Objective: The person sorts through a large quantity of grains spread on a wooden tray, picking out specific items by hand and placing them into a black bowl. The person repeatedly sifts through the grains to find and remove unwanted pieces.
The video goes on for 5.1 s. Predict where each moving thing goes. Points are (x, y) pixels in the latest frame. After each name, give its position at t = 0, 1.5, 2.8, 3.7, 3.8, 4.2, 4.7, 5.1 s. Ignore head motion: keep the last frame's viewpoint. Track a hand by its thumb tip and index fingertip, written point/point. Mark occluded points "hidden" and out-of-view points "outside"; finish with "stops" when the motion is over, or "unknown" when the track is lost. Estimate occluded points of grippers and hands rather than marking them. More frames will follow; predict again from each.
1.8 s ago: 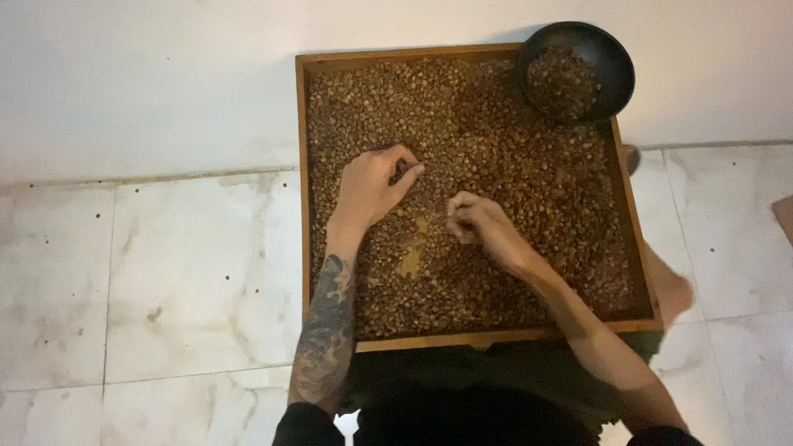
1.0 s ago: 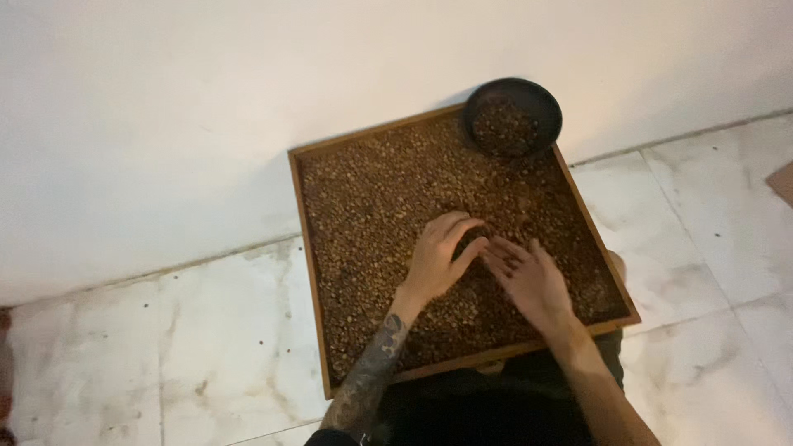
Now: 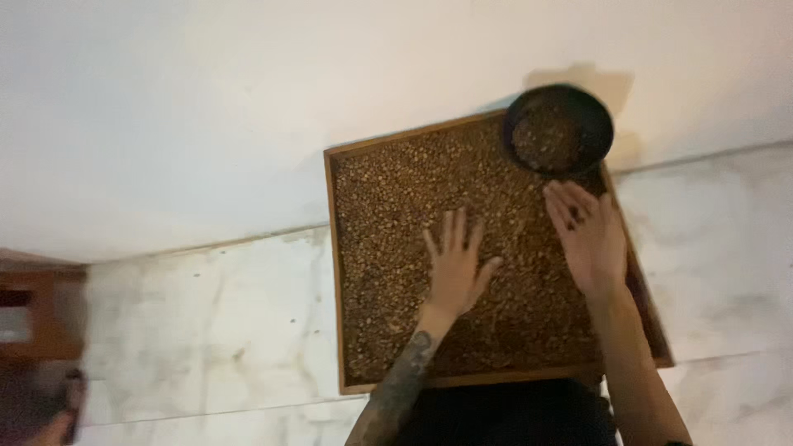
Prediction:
left hand: (500, 256)/(483, 219) (419, 235)/(400, 210) (429, 212)/(427, 202) (420, 209)/(427, 218) (436, 221)/(438, 225) (444, 230)/(445, 227) (460, 244)/(461, 242) (429, 221)/(441, 238)
right hand: (606, 192)/(567, 184) (442, 278)/(433, 250) (474, 216)/(475, 209) (458, 229)/(458, 223) (472, 221)/(473, 214) (479, 203)/(478, 210) (474, 241)/(478, 243) (457, 268)/(456, 263)

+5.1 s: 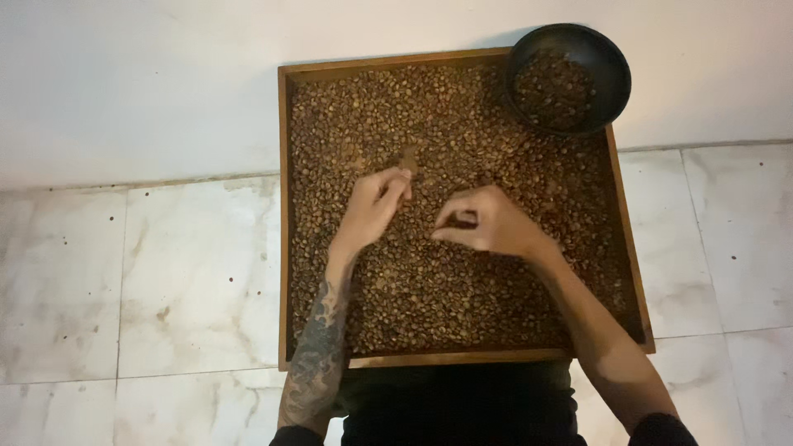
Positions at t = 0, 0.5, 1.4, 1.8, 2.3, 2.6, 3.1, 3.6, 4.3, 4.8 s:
left hand: (403, 176)/(415, 198) (408, 195)/(410, 193) (416, 200)/(416, 204) (388, 170)/(399, 198) (402, 193)/(404, 187) (434, 216)/(431, 198) (413, 202)/(408, 193) (392, 205)/(397, 198) (368, 157)/(383, 186) (383, 167)/(374, 198)
right hand: (432, 235)/(431, 230) (466, 183)/(449, 194) (437, 219)/(433, 216) (440, 199)/(462, 216) (445, 203)/(448, 198) (480, 178)/(487, 161) (463, 197)/(459, 187) (417, 233)/(411, 225) (432, 202)/(428, 198) (401, 216)/(403, 213)

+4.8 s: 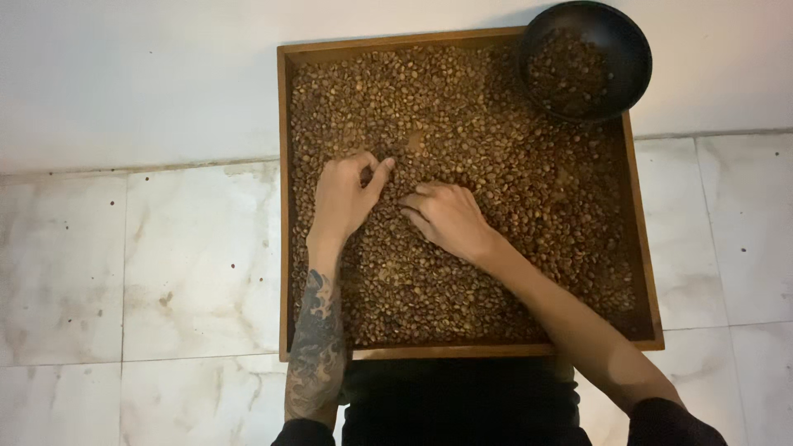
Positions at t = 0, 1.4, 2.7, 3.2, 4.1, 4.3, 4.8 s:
left hand: (388, 155)/(377, 187) (457, 187)/(450, 188) (405, 145)/(391, 115) (378, 144)/(374, 134) (412, 175)/(417, 163) (410, 170)/(411, 165) (395, 147)/(403, 156)
right hand: (406, 207)/(408, 203) (457, 156)/(431, 195) (423, 336)/(391, 289) (435, 152)/(438, 124) (441, 174)/(434, 170) (438, 177)/(435, 174) (445, 159)/(437, 156)

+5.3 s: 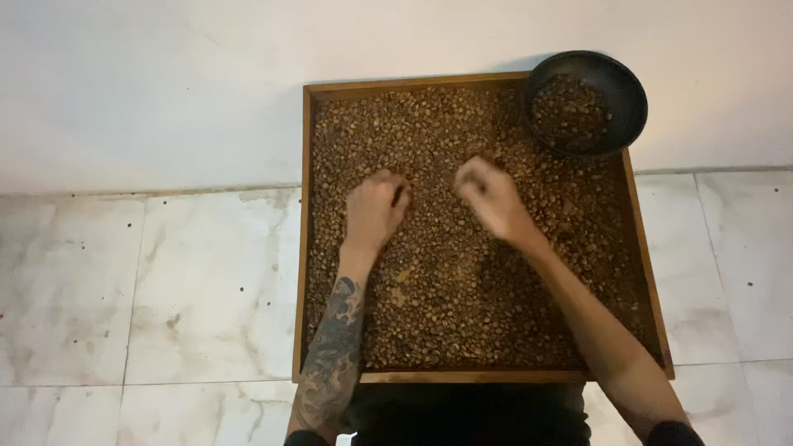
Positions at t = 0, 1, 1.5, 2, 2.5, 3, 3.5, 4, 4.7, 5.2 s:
left hand: (407, 192)/(406, 187) (415, 196)/(419, 186) (421, 194)/(421, 185) (418, 208)/(421, 201) (404, 178)/(414, 199) (424, 181)/(418, 209) (430, 185)/(417, 212) (450, 186)/(438, 211) (406, 166)/(392, 149) (408, 165)/(384, 139)
right hand: (463, 185)/(455, 183) (447, 189)/(443, 183) (466, 172)/(455, 172) (440, 213)/(441, 215) (459, 198)/(458, 203) (459, 257)/(469, 261) (452, 262)/(476, 262) (454, 206)/(434, 206) (559, 81)/(559, 67) (409, 165)/(419, 117)

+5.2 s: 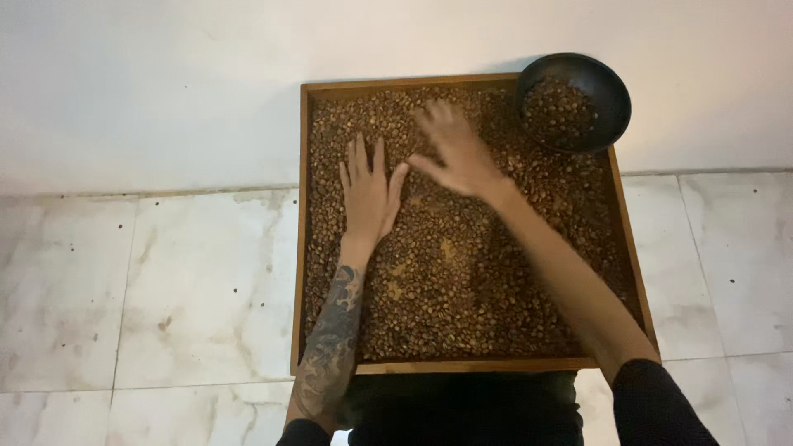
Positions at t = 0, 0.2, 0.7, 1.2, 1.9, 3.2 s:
left hand: (403, 162)/(379, 137) (377, 152)/(360, 133) (498, 224)/(477, 170) (415, 166)/(398, 136) (401, 179)/(394, 164) (407, 162)/(403, 175)
right hand: (404, 162)/(413, 115) (384, 237)/(384, 182) (516, 256)/(516, 200) (419, 322)/(397, 263) (446, 172)/(444, 128) (437, 195)/(432, 189)

